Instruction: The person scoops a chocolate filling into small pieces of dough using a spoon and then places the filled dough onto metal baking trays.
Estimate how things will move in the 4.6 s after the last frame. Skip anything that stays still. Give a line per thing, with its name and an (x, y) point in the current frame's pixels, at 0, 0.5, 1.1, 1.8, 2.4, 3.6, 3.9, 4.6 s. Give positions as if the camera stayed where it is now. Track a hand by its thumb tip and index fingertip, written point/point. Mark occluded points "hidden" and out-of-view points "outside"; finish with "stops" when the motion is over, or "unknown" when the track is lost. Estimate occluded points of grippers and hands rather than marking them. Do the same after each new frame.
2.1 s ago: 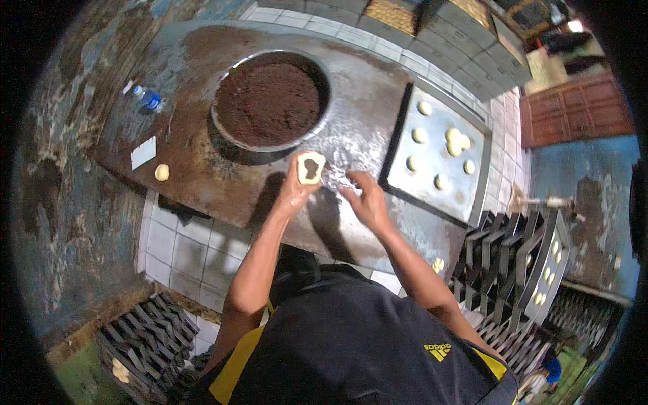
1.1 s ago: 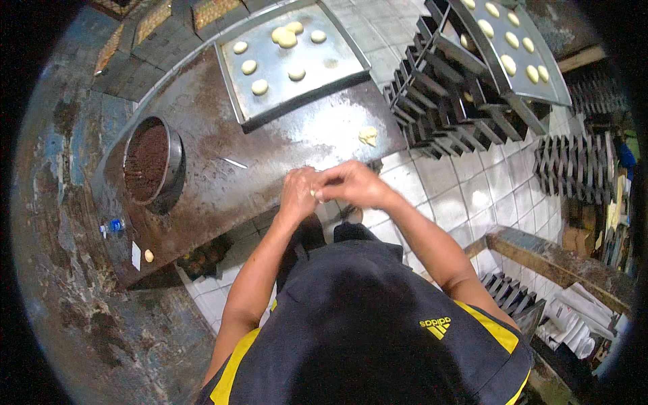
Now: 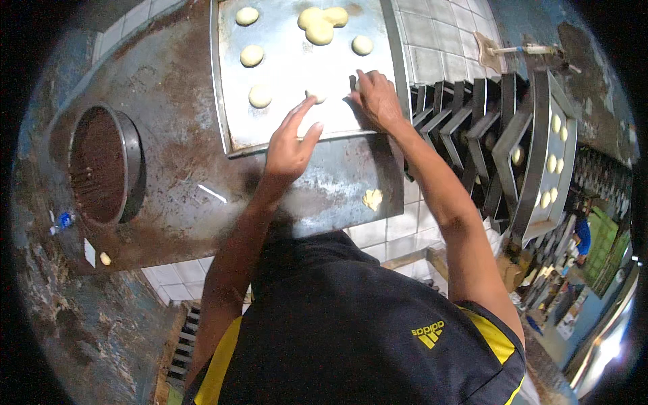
metal spoon: (211, 192) (211, 192) (211, 192) (211, 192) (178, 175) (211, 185) stops
pale dough piece: (335, 17) (335, 17) (402, 7) (283, 224) (157, 249) (161, 189) (228, 226) (315, 248)
left hand: (326, 125)/(314, 93) (350, 105)/(350, 67) (339, 21)/(331, 13) (253, 209)/(249, 189) (165, 251)/(148, 238) (177, 199)/(151, 178) (252, 240)/(231, 215) (336, 256)/(339, 233)
right hand: (353, 97)/(361, 73) (356, 70)/(353, 68) (400, 15)/(405, 9) (289, 219)/(291, 190) (193, 193)/(193, 186) (183, 190)/(186, 168) (251, 248)/(226, 231) (358, 284)/(370, 253)

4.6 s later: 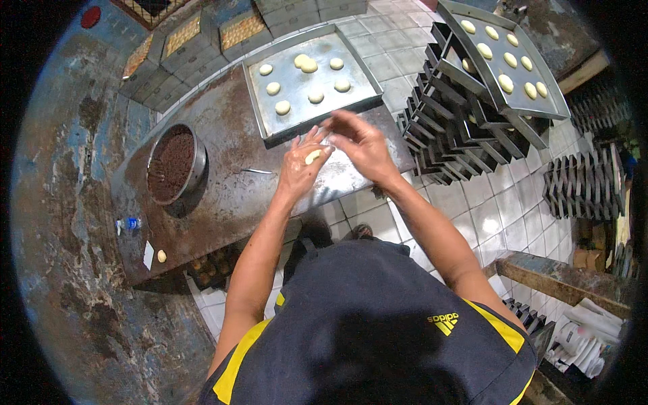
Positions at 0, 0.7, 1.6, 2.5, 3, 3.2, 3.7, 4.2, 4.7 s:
metal spoon: (257, 171) (257, 171) (257, 171) (257, 171) (253, 172) (202, 184) (192, 186) (233, 167) (256, 175)
pale dough piece: (314, 156) (315, 88) (324, 47) stops
pale dough piece: (309, 66) (309, 66) (308, 69) (298, 156) (208, 203) (174, 217) (165, 216) (194, 176) (272, 172)
left hand: (328, 153)/(326, 135) (299, 62)/(311, 64) (288, 92)/(287, 89) (285, 161)/(289, 160) (226, 201)/(212, 196) (189, 215)/(180, 211) (179, 209)/(167, 212) (212, 177)/(199, 168) (285, 157)/(290, 153)
right hand: (333, 141)/(333, 116) (310, 71)/(305, 80) (313, 69)/(322, 67) (300, 151)/(299, 141) (254, 181)/(254, 176) (203, 182)/(204, 181) (183, 176)/(186, 180) (227, 166)/(224, 156) (290, 167)/(293, 145)

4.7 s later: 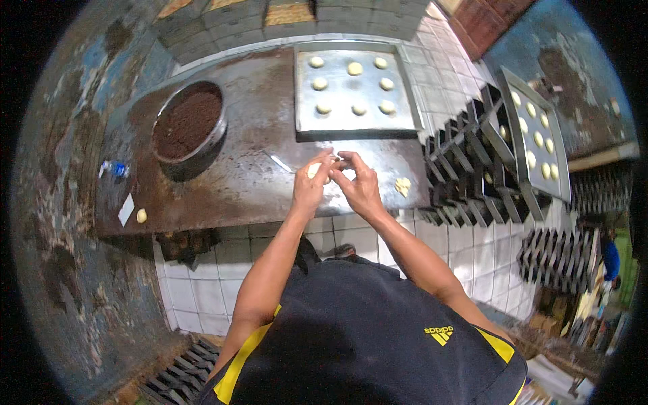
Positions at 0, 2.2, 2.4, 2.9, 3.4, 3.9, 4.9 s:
metal spoon: (279, 163) (279, 163) (279, 163) (279, 163) (279, 163) (243, 165) (201, 154)
pale dough piece: (318, 171) (350, 90) (352, 84) stops
pale dough piece: (354, 68) (354, 68) (354, 72) (352, 120) (294, 194) (197, 188) (185, 146)
left hand: (330, 160)/(333, 156) (317, 101)/(319, 99) (314, 107)/(315, 104) (339, 106)/(351, 119) (300, 188)/(300, 186) (211, 190)/(205, 179) (187, 153)/(178, 144)
right hand: (333, 172)/(341, 150) (348, 87)/(348, 85) (356, 66)/(363, 67) (353, 125)/(353, 116) (297, 196)/(291, 188) (253, 170)/(254, 168) (211, 162)/(205, 158)

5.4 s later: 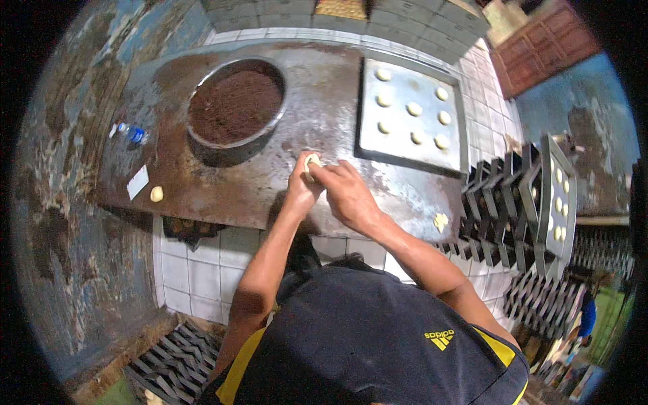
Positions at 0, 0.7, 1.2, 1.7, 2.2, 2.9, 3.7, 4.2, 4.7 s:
metal spoon: (273, 154) (306, 167) stops
pale dough piece: (312, 165) (410, 243) (435, 222) (464, 237) (482, 244) (440, 176) (409, 86) (414, 84) (418, 83)
left hand: (328, 166)/(320, 150) (420, 247)/(420, 234) (446, 221)/(443, 225) (464, 229)/(474, 204) (486, 223)/(496, 219) (443, 153)/(423, 140) (352, 131)/(344, 128) (361, 147)/(342, 135) (354, 136)/(351, 124)
right hand: (336, 184)/(320, 158) (424, 244)/(422, 237) (446, 247)/(446, 246) (470, 242)/(477, 227) (482, 237)/(487, 237) (450, 166)/(440, 163) (405, 88)/(406, 80) (410, 72)/(413, 68) (467, 156)/(465, 158)

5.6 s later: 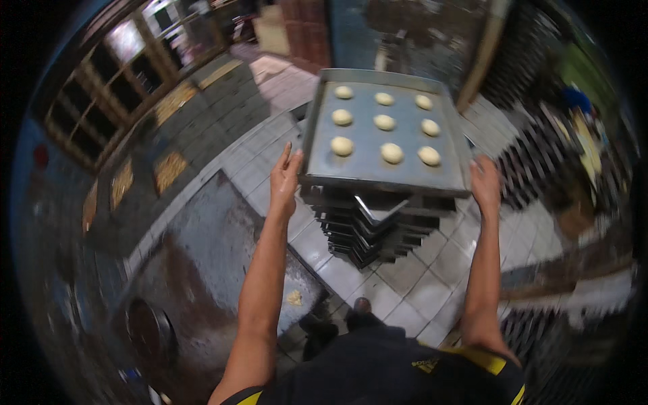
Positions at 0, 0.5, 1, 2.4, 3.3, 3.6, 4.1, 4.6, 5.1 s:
metal baking tray: (385, 132) (438, 246) stops
pale dough piece: (429, 156) hidden hidden hidden hidden hidden hidden (478, 316) (478, 316)
pale dough piece: (423, 102) hidden hidden hidden hidden hidden hidden (485, 211) (485, 211)
pale dough piece: (385, 123) hidden hidden hidden hidden hidden hidden (433, 262) (433, 262)
pale dough piece: (384, 99) hidden hidden hidden hidden hidden hidden (432, 208) (432, 208)
stack of metal trays with dough balls: hidden (209, 333) (209, 333) (230, 389) (189, 318) (181, 286) (174, 266) (193, 317) (198, 369)
left hand: (302, 153)/(291, 146) (282, 186)/(274, 186) (302, 272)/(303, 272) (317, 376)/(324, 374) (292, 373)/(297, 372) (276, 360)/(281, 359) (239, 365)/(242, 360) (233, 402)/(238, 394) (208, 404)/(214, 398)
right hand: (477, 164)/(482, 157) (324, 143)/(309, 141) (261, 200)/(260, 202) (216, 311)/(227, 311) (202, 310)/(211, 315) (195, 283)/(202, 291) (203, 226)/(206, 235) (265, 232)/(265, 240) (279, 294)/(279, 300)

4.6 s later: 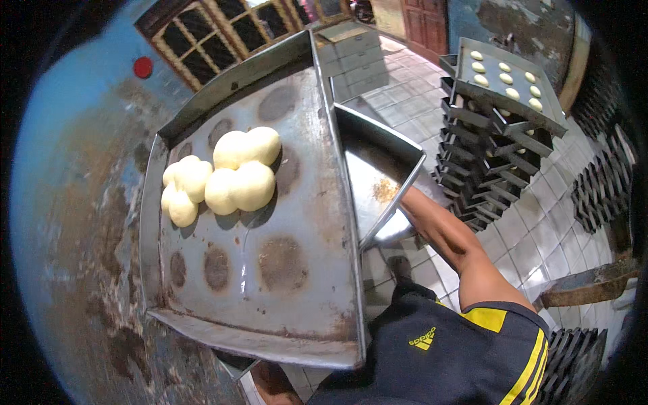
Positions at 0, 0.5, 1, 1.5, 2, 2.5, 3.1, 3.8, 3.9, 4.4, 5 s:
stack of metal trays with dough balls: (258, 208) (234, 282) (240, 273) (230, 278) stops
left hand: (252, 352)/(261, 345) (218, 350)/(228, 345) (201, 303)/(218, 296) (197, 393)/(211, 371) outside/(276, 395) outside/(376, 397) outside/(377, 397) outside/(394, 402) outside outside/(375, 397) outside/(364, 389)
right hand: (354, 157)/(350, 168) (359, 224)/(354, 233) (375, 234)/(370, 245) (275, 402)/(274, 381) (286, 384)/(279, 383) (381, 381)/(365, 377) (384, 374)/(368, 371) (392, 377)/(391, 354) (415, 363)/(390, 358) (382, 368)/(363, 366) (374, 373)/(357, 364)

